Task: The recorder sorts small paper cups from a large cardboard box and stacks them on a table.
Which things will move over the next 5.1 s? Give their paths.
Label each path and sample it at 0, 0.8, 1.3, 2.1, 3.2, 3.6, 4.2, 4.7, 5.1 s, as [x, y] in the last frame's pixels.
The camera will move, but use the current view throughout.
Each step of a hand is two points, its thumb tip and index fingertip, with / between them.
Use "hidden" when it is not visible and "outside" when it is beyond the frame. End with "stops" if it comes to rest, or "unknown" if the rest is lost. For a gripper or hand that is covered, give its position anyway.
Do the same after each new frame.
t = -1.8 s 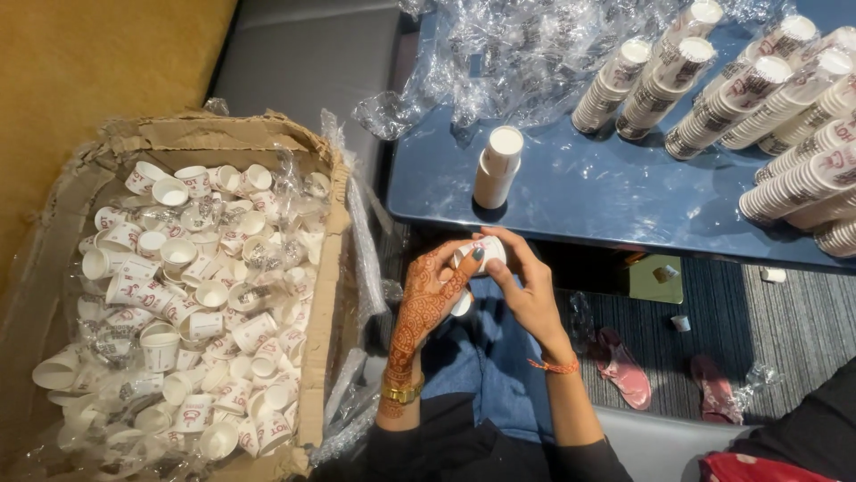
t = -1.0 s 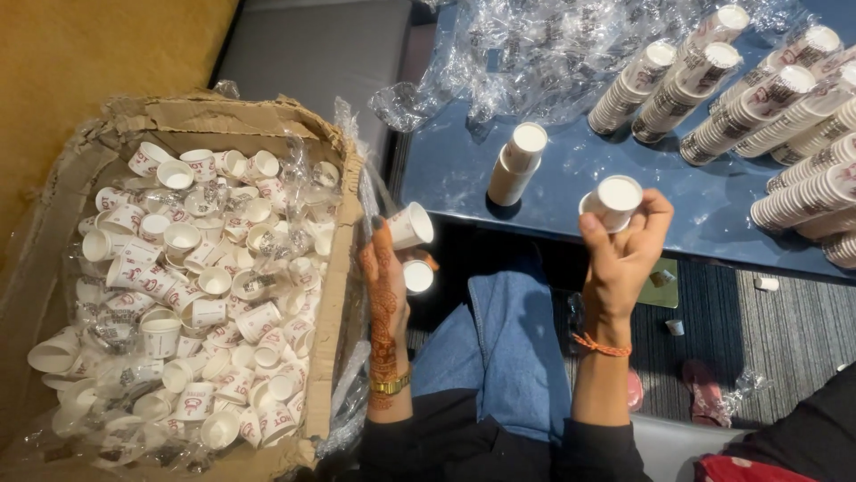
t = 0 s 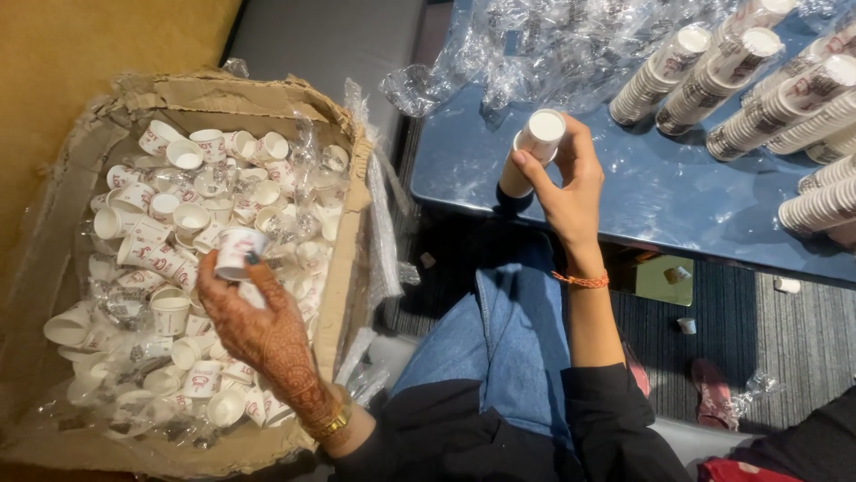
clear plastic sleeve: hidden [308, 191] [310, 195] [337, 198] [473, 218] [478, 199] [479, 184] [493, 119] [540, 81]
left hand: [232, 261]/[208, 257] [357, 230]/[315, 223] [363, 215]/[304, 198] [345, 236]/[306, 214] [431, 220]/[414, 221] [515, 257]/[485, 239] [476, 249]/[475, 235] [510, 205]/[500, 211] [555, 187]/[559, 156]
right hand: [516, 155]/[546, 117] [498, 264]/[526, 248] [475, 279]/[486, 257] [478, 277]/[483, 257] [548, 253]/[551, 242] [520, 254]/[530, 249] [537, 236]/[540, 223] [568, 179]/[567, 170] [565, 156]/[586, 108]

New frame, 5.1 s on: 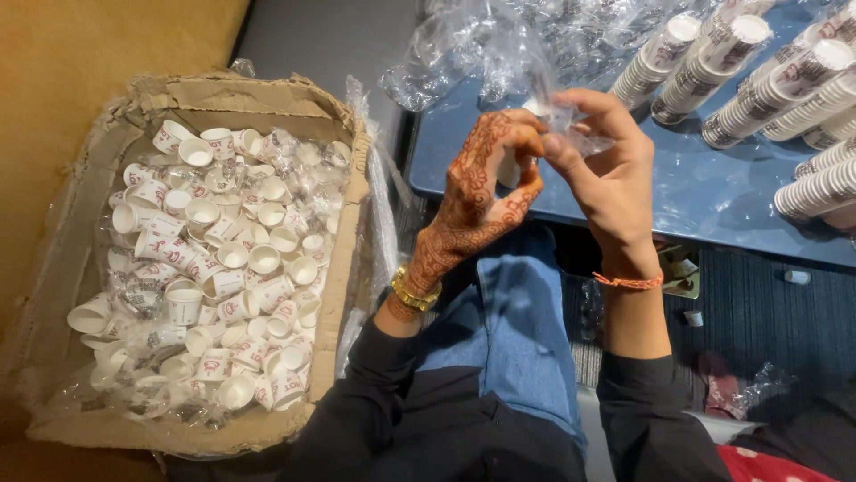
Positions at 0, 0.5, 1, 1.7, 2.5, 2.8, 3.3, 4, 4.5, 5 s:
stack of paper cups: [516, 154] [516, 154] [516, 154] [516, 154] [516, 154] [516, 154] [527, 143] stops
clear plastic sleeve: [515, 67] [584, 44] [542, 62] [537, 119] [532, 129] [537, 131] [528, 135] stops
left hand: [538, 173]/[539, 141] [520, 98]/[517, 88] [506, 119]/[505, 111] [487, 151]/[485, 142] [484, 185]/[487, 162] [524, 164]/[478, 106] [541, 173]/[503, 136] [508, 180]/[500, 149] [508, 180]/[484, 146] [512, 183]/[490, 146]
right hand: [545, 141]/[564, 93] [574, 98]/[578, 87] [542, 118]/[550, 109] [541, 156]/[559, 135] [526, 186]/[533, 166] [531, 199]/[533, 170] [533, 191]/[541, 163] [504, 149]/[531, 115] [491, 169]/[522, 155] [493, 167]/[522, 155]

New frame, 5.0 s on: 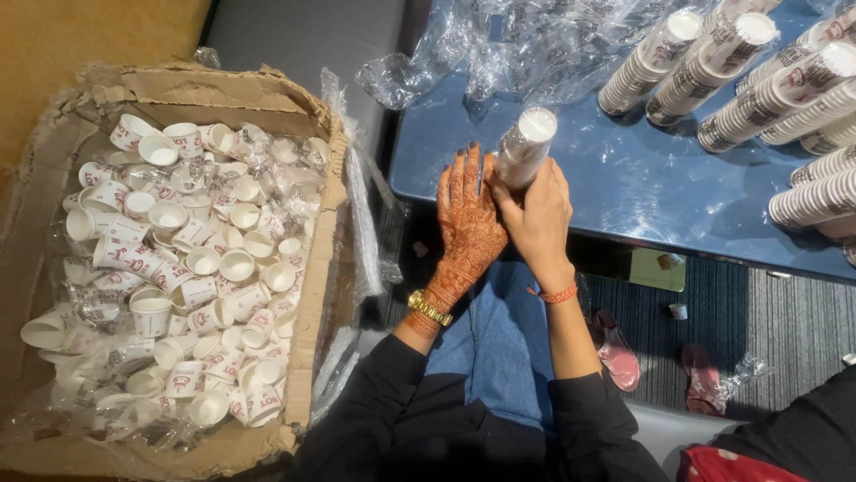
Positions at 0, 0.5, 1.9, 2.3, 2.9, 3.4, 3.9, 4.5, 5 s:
stack of paper cups: [524, 149] [526, 153] [499, 147] [500, 147] [498, 136] [501, 135] [504, 144] [497, 138] [491, 135]
clear plastic sleeve: [524, 145] [526, 149] [499, 144] [500, 144] [498, 137] [499, 139] [504, 144] [497, 137] [491, 135]
left hand: [509, 191]/[487, 153] [500, 192]/[489, 160] [495, 202]/[472, 167] [489, 204]/[476, 162] [498, 222]/[481, 183] [504, 230]/[499, 204] [496, 186]/[511, 155] [487, 181]/[497, 145] [482, 174]/[488, 147]
right hand: [490, 177]/[521, 165] [493, 185]/[524, 157] [478, 228]/[521, 143] [505, 194]/[527, 134] [511, 179]/[538, 142] [510, 174]/[532, 163] [510, 194]/[525, 178] [497, 187]/[514, 174] [499, 180]/[518, 159]

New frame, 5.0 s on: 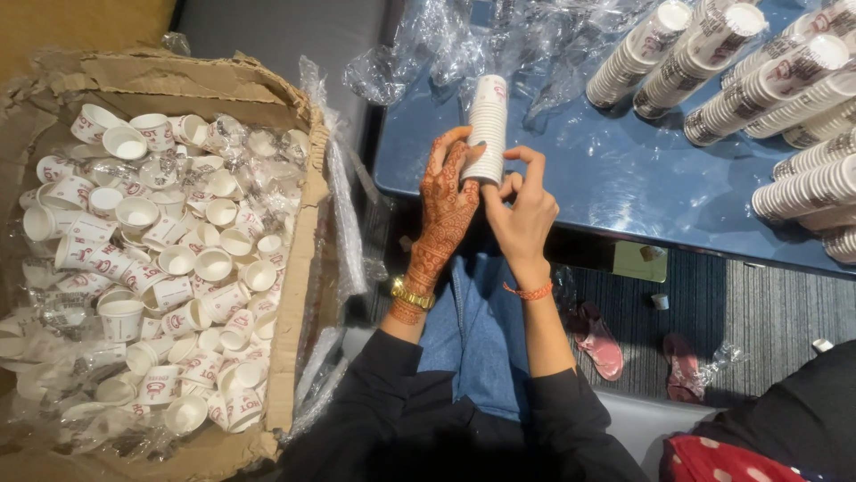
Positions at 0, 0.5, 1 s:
stack of paper cups: [487, 131] [493, 129] [517, 149]
clear plastic sleeve: [487, 131] [493, 129] [517, 149]
left hand: [477, 172]/[484, 144] [485, 176]/[484, 160] [490, 186]/[474, 170]
right hand: [495, 178]/[514, 157] [502, 179]/[522, 158] [490, 188]/[531, 147]

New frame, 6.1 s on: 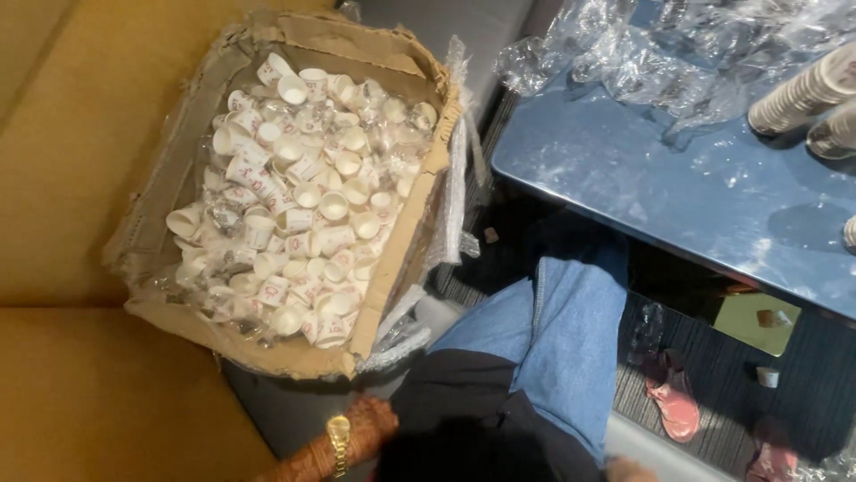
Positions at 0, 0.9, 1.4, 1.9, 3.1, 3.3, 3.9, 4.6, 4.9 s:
white paper cup: hidden [325, 192] [496, 268] [642, 170] [622, 158] [622, 158] [622, 164] [602, 167] [602, 167]
white paper cup with red print: hidden hidden hidden [539, 207] [595, 175] [593, 175] [574, 169] [581, 196] [647, 167]
white paper cup with red print: hidden hidden hidden hidden hidden hidden hidden [550, 225] [556, 202]

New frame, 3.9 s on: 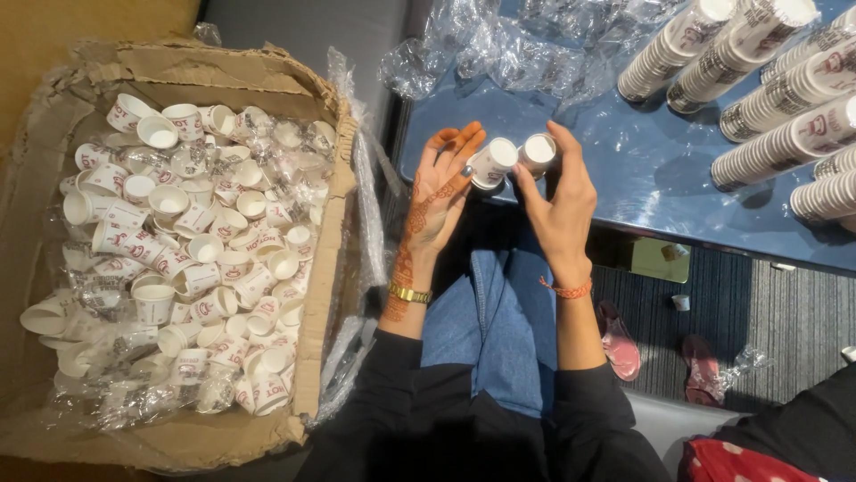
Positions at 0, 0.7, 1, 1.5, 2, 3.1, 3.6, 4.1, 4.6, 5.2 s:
white paper cup: [538, 153] [520, 157] stops
white paper cup with red print: [492, 162] [506, 190] [563, 153] [524, 146] [519, 153] stops
white paper cup with red print: hidden [482, 222] [483, 199] [469, 183] [504, 119] [524, 145] stops
bunch of white paper cups: hidden hidden hidden hidden hidden hidden [244, 245] [215, 223] [350, 274] [430, 248]
white paper cup: hidden hidden hidden hidden hidden hidden hidden hidden [404, 283] [547, 223]
left hand: [471, 173]/[458, 129] [478, 211]/[470, 172] [476, 215]/[459, 162] [462, 195]/[453, 155] [524, 143]/[490, 112] [181, 334]/[133, 296] [278, 258]/[257, 208] [240, 240]/[213, 195] [358, 319]/[286, 252] [446, 267]/[398, 224]
right hand: [516, 165]/[550, 124] [495, 209]/[531, 166] [543, 171]/[591, 134] [509, 165]/[548, 116] [568, 153]/[586, 118] [546, 168]/[550, 150] [552, 161]/[552, 146] [555, 159]/[553, 147] [558, 176]/[560, 163] [539, 227]/[553, 195]

